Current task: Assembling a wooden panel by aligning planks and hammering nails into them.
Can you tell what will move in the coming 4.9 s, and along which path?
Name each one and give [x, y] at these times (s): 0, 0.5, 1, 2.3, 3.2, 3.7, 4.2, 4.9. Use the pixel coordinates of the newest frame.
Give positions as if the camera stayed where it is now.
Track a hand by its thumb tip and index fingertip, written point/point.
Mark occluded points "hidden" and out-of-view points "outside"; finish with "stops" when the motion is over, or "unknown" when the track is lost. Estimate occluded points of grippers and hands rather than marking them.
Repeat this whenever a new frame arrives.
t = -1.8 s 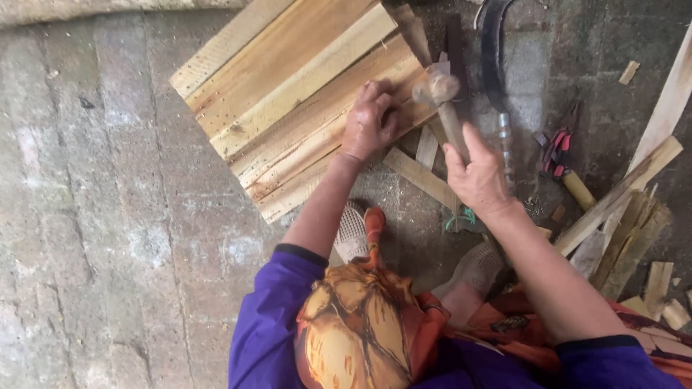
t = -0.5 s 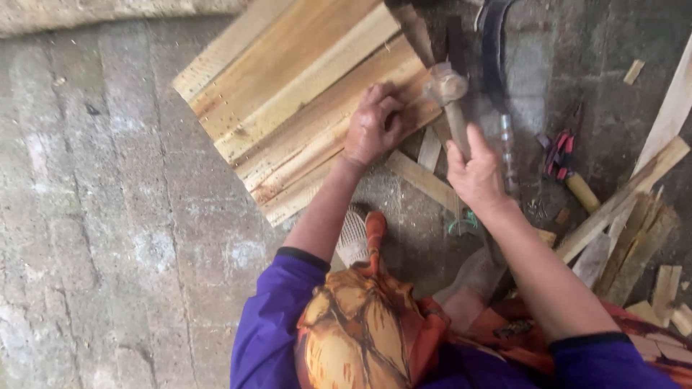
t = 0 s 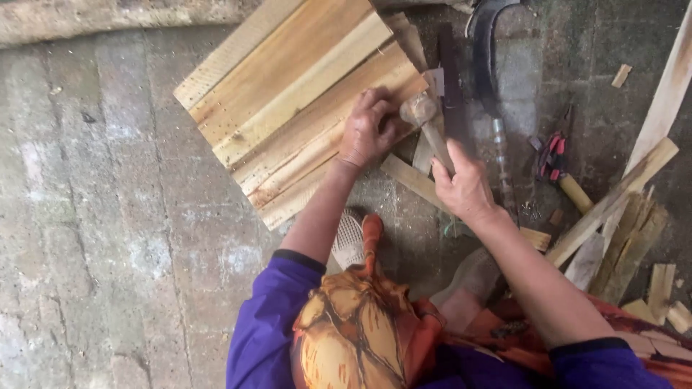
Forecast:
wooden-handled hammer: [435, 140] [445, 128] [455, 122] [527, 156] [467, 170] [459, 177] stops
wooden plank panel: [301, 103] [301, 100] [299, 103] [298, 86] [311, 94] [311, 100] [313, 127] [315, 123]
left hand: [395, 121]/[395, 111] [398, 120]/[398, 113] [395, 122]/[395, 112] [366, 145]/[379, 94] [238, 170]/[203, 174] [253, 186]/[253, 185] [282, 230]/[288, 232] [269, 220]/[269, 218]
right hand: [430, 162]/[439, 140] [436, 150]/[443, 138] [444, 142]/[452, 140] [485, 162]/[491, 164] [457, 182]/[473, 176] [444, 119]/[442, 112] [438, 114]/[444, 104] [430, 120]/[434, 108]

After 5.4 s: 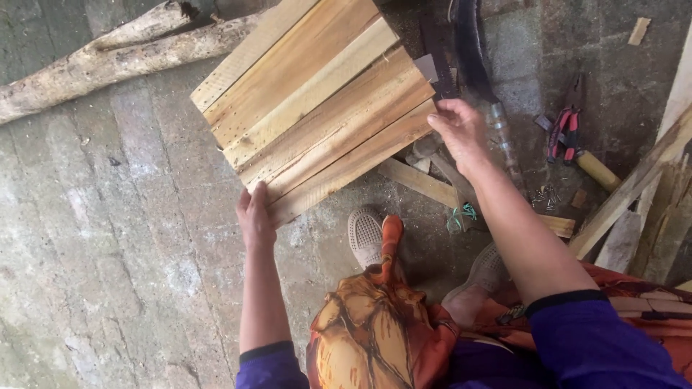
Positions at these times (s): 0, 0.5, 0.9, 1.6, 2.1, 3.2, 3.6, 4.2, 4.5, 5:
wooden-handled hammer: [448, 173] [448, 173] [450, 173] [448, 177] [426, 165] [419, 166] [432, 179] [456, 130] [433, 100] [410, 97]
wooden plank panel: [314, 106] [307, 107] [307, 106] [303, 106] [301, 105] [299, 106] [304, 106] [316, 99] [305, 101] [287, 119]
left hand: [259, 187]/[258, 185] [376, 132]/[362, 96] [379, 121]/[372, 90] [381, 118]/[377, 94] [384, 118]/[379, 94] [382, 123]/[378, 98] [383, 121]/[378, 98] [277, 165]/[240, 165] [258, 169]/[251, 178] [246, 192]/[241, 198]
right hand: [428, 118]/[436, 105] [424, 121]/[429, 109] [455, 192]/[473, 170] [460, 198]/[459, 197] [443, 181]/[446, 183] [442, 180]/[449, 186] [456, 183]/[459, 173] [458, 141]/[461, 149] [428, 116]/[432, 118] [419, 117]/[425, 111]

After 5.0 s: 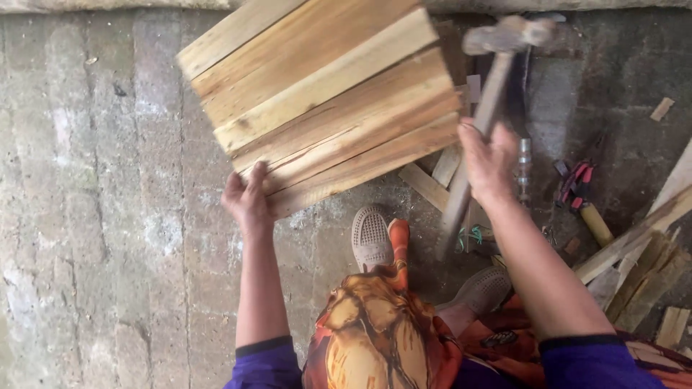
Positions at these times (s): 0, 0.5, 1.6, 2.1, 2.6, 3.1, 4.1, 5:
wooden-handled hammer: [486, 108] [439, 103] [468, 125] [466, 111] [475, 99] [481, 95] [521, 170] [562, 168]
wooden plank panel: [319, 97] [293, 113] [316, 62] [310, 65] [308, 66] [305, 69] [303, 63] [317, 61]
left hand: [259, 163]/[250, 168] [235, 196]/[227, 201] [261, 120]/[249, 125] [254, 119]/[242, 124] [253, 118]/[242, 122] [252, 118]/[241, 122] [245, 146]/[235, 151] [253, 139]/[251, 152]
right hand: [460, 129]/[465, 125] [411, 116]/[412, 111] [453, 149]/[459, 156] [455, 134]/[462, 130] [464, 122]/[473, 121] [464, 123]/[480, 116] [508, 174]/[502, 185] [431, 74]/[432, 58]

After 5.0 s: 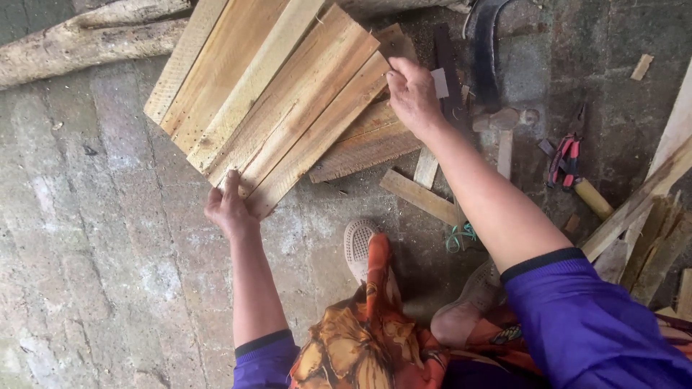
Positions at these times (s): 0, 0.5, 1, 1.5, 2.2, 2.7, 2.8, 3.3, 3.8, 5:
wooden plank panel: [265, 92] [312, 91] [319, 107] [323, 114] [331, 112] [331, 106] [331, 106] [331, 106] [331, 106] [305, 114]
small metal nail: hidden hidden hidden hidden [492, 154] hidden hidden hidden [458, 122] [427, 111]
left hand: [231, 172]/[231, 185] [252, 169]/[244, 173] [245, 177]/[240, 182] [242, 183]/[233, 181] [237, 187]/[211, 180] [225, 189]/[201, 182] [224, 191]/[201, 185] [284, 159]/[269, 140] [391, 158]/[383, 128] [425, 130]/[421, 110]
right hand: [391, 76]/[390, 59] [460, 106]/[449, 100] [511, 140]/[513, 129] [534, 188]/[536, 183] [507, 161]/[498, 163] [504, 176]/[503, 178] [503, 177]/[503, 179] [497, 163]/[502, 165] [460, 123]/[454, 120] [437, 126]/[436, 98]

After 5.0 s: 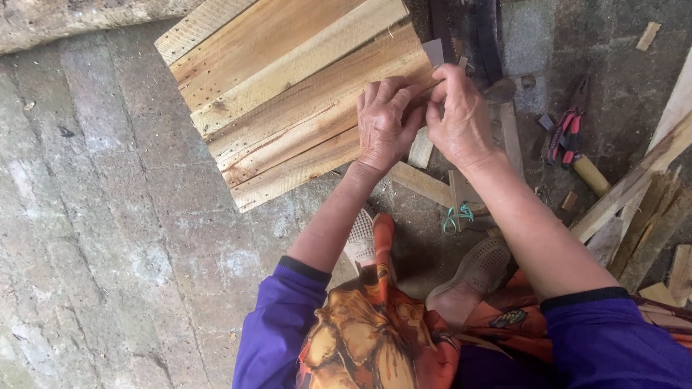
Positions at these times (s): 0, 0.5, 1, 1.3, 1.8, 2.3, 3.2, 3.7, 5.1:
wooden-handled hammer: [511, 136] [511, 136] [511, 136] [511, 136] [515, 156] [520, 152] [513, 176] [501, 182] [465, 167]
left hand: [423, 109]/[420, 87] [424, 108]/[426, 96] [421, 102]/[421, 98] [420, 105]/[418, 105] [414, 110]/[412, 109] [415, 109]/[413, 109] [415, 108]/[416, 105] [421, 109]/[418, 107] [421, 112]/[420, 109]
right hand: [435, 105]/[437, 74] [435, 104]/[429, 70] [489, 116]/[499, 107] [510, 162]/[515, 157] [499, 167]/[519, 157] [497, 166]/[505, 156] [482, 190]/[495, 163] [470, 191]/[483, 167] [459, 177]/[471, 148]

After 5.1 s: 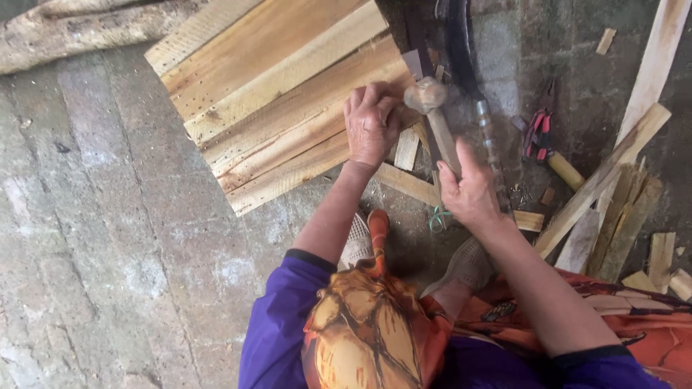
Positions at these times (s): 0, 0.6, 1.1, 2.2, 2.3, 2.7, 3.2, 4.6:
wooden-handled hammer: [443, 138] [453, 139] [451, 138] [462, 157] [445, 151] [469, 163] [470, 152] [444, 146]
left hand: [402, 110]/[401, 107] [405, 126]/[399, 95] [403, 127]/[397, 95] [403, 128]/[382, 85] stops
right hand: [440, 166]/[449, 139] [448, 168]/[458, 144] [448, 166]/[454, 142] [455, 176]/[465, 149] [445, 172]/[448, 154] [459, 180]/[474, 154] [460, 175]/[473, 151] [451, 161]/[450, 148]

